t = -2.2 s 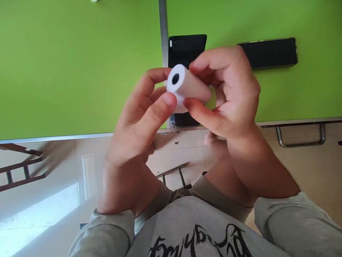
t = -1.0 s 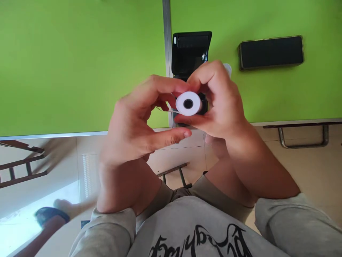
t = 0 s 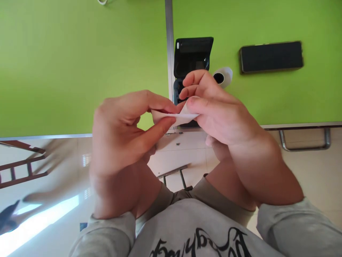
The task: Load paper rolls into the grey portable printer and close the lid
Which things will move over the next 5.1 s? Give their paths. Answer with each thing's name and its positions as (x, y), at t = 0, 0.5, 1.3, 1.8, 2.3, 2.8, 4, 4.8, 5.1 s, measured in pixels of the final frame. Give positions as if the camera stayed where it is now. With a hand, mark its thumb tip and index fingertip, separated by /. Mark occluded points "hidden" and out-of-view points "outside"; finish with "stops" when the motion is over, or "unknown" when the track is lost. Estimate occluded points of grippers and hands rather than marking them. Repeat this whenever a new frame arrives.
thick white paper roll with small core: (187, 112) (187, 114) (182, 102) (172, 88) (160, 80) (156, 86) (162, 89) (171, 94) (176, 90)
black smartphone: (271, 57) (271, 57) (271, 57) (271, 57) (270, 56) (270, 56) hidden (278, 63) (278, 63)
left hand: (177, 123)/(181, 113) (174, 119)/(176, 102) (199, 148)/(174, 57) (181, 146)/(169, 61) (176, 129)/(148, 53) (172, 129)/(145, 60) (183, 132)/(159, 59) (188, 149)/(166, 63) unknown
right hand: (184, 104)/(180, 89) (177, 116)/(176, 113) (186, 76)/(170, 96) (181, 96)/(189, 74) (251, 51)/(257, 45) (255, 79)/(256, 52) (243, 47)/(239, 51) (169, 98)/(176, 80) (169, 100)/(186, 80)

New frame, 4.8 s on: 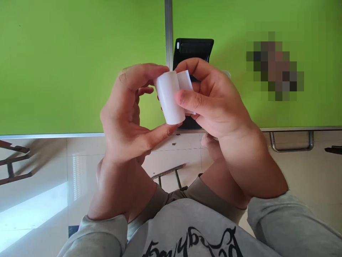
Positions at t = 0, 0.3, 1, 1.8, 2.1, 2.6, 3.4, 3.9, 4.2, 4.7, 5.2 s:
thick white paper roll with small core: (171, 97) (176, 93) (196, 84) (186, 94) (186, 97) (191, 103) (192, 114) stops
grey portable printer with hinged lid: (192, 57) (192, 57) (192, 57) (192, 57) (192, 57) (192, 57) (189, 103) (191, 102) (193, 101) (189, 103) (191, 104)
right hand: (169, 101)/(176, 82) (169, 103)/(187, 83) (198, 89)/(190, 80) (195, 92)/(190, 97) (191, 99)/(186, 106) (214, 72)/(216, 38) (201, 96)/(213, 113) (200, 97)/(215, 113) (200, 97)/(216, 113) (198, 90)/(215, 116) (195, 98)/(208, 117)

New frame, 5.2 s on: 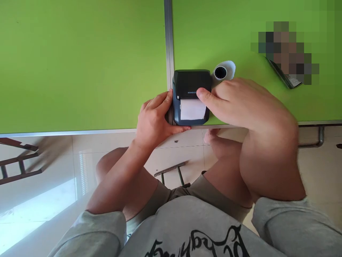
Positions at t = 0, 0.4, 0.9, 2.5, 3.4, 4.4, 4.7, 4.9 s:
thick white paper roll with small core: (192, 109) (192, 109) (192, 109) (261, 62) (253, 57) stops
thin white paper roll with wide black core: (222, 73) (222, 73) (222, 73) (222, 73) (223, 76) (193, 80) (191, 88) (192, 97)
grey portable printer with hinged lid: (192, 97) (192, 98) (193, 89) (192, 88) (192, 88) (192, 90) (192, 90) (191, 87)
left hand: (193, 131)/(176, 91) (195, 128)/(174, 90) (195, 128)/(174, 91) (196, 128)/(175, 89) (196, 129)/(175, 89) (196, 127)/(174, 89) (196, 129)/(173, 88) (191, 127)/(185, 93)
right hand: (196, 91)/(211, 112) (201, 94)/(210, 92) (202, 72)/(195, 70) (246, 65)/(248, 56) (214, 83)/(227, 56) (195, 83)/(198, 81) (199, 93)/(200, 93) (199, 106)/(200, 106)

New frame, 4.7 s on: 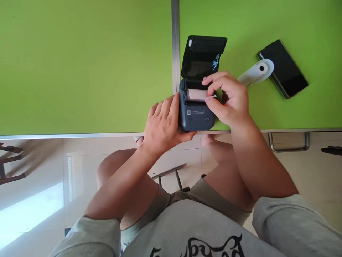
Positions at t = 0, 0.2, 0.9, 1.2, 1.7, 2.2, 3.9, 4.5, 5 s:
thin white paper roll with wide black core: (198, 94) (199, 103) (198, 108) (200, 114) (200, 114) (200, 114) (200, 114) (200, 101) (270, 62)
grey portable printer with hinged lid: (198, 96) (197, 93) (199, 98) (197, 102) (197, 103) (197, 103) (199, 96) stops
left hand: (201, 134)/(179, 93) (195, 132)/(190, 98) (193, 131)/(193, 109) (193, 131)/(191, 101) (197, 133)/(188, 97) (200, 132)/(178, 93) stops
right hand: (205, 99)/(206, 100) (206, 112)/(206, 112) (238, 82)/(241, 60) (207, 96)/(207, 76) (200, 104)/(199, 80) (219, 83)/(207, 79) (195, 90)/(196, 76) (204, 100)/(197, 92) (259, 64)/(238, 55)

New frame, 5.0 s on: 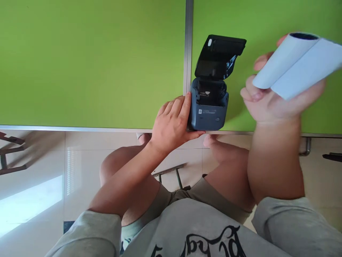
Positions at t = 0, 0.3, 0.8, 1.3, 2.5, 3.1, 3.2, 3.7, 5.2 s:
thick white paper roll with small core: (279, 71) (279, 71) (279, 71) (279, 71) (212, 91) (210, 101) (210, 101) (210, 112) (207, 110)
thin white paper roll with wide black core: (291, 63) (264, 84) (243, 83) (240, 80) stops
grey portable printer with hinged lid: (210, 95) (209, 95) (208, 94) (209, 94) (209, 95) (209, 95) (209, 94) (207, 102) (207, 102)
left hand: (209, 133)/(188, 93) (210, 133)/(188, 92) (210, 132)/(188, 92) (211, 132)/(189, 92) (210, 132)/(189, 92) (205, 133)/(204, 107) (205, 134)/(203, 107) (204, 132)/(200, 108) (208, 133)/(192, 92)
right hand: (278, 64)/(254, 54) (248, 82)/(258, 85) (227, 88)/(235, 78) (260, 80)/(291, 48) (218, 90)/(209, 93) (236, 79)/(229, 81) (232, 78)/(225, 81) (233, 78)/(243, 106) (210, 88)/(220, 119)

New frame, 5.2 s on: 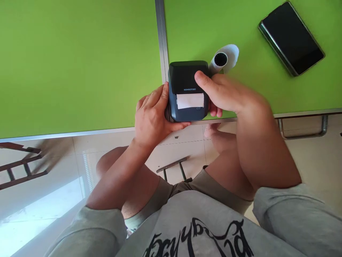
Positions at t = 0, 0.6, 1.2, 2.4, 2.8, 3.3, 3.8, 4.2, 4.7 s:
thick white paper roll with small core: (190, 101) (190, 101) (190, 87) hidden (272, 36) (248, 43) (248, 43) (248, 43) hidden
thin white paper roll with wide black core: (223, 60) (223, 60) (223, 60) (223, 60) (223, 60) (223, 60) (223, 60) (219, 67) (210, 59)
grey portable printer with hinged lid: (189, 91) (189, 90) (190, 85) (190, 84) (187, 81) stops
left hand: (193, 125)/(172, 83) (193, 127)/(169, 85) (191, 124)/(171, 87) (193, 126)/(172, 86) (168, 93)/(161, 97) (161, 89)/(141, 94) (159, 90)/(141, 98) stops
right hand: (187, 76)/(205, 108) (193, 87)/(221, 104) (195, 81)/(185, 77) unknown

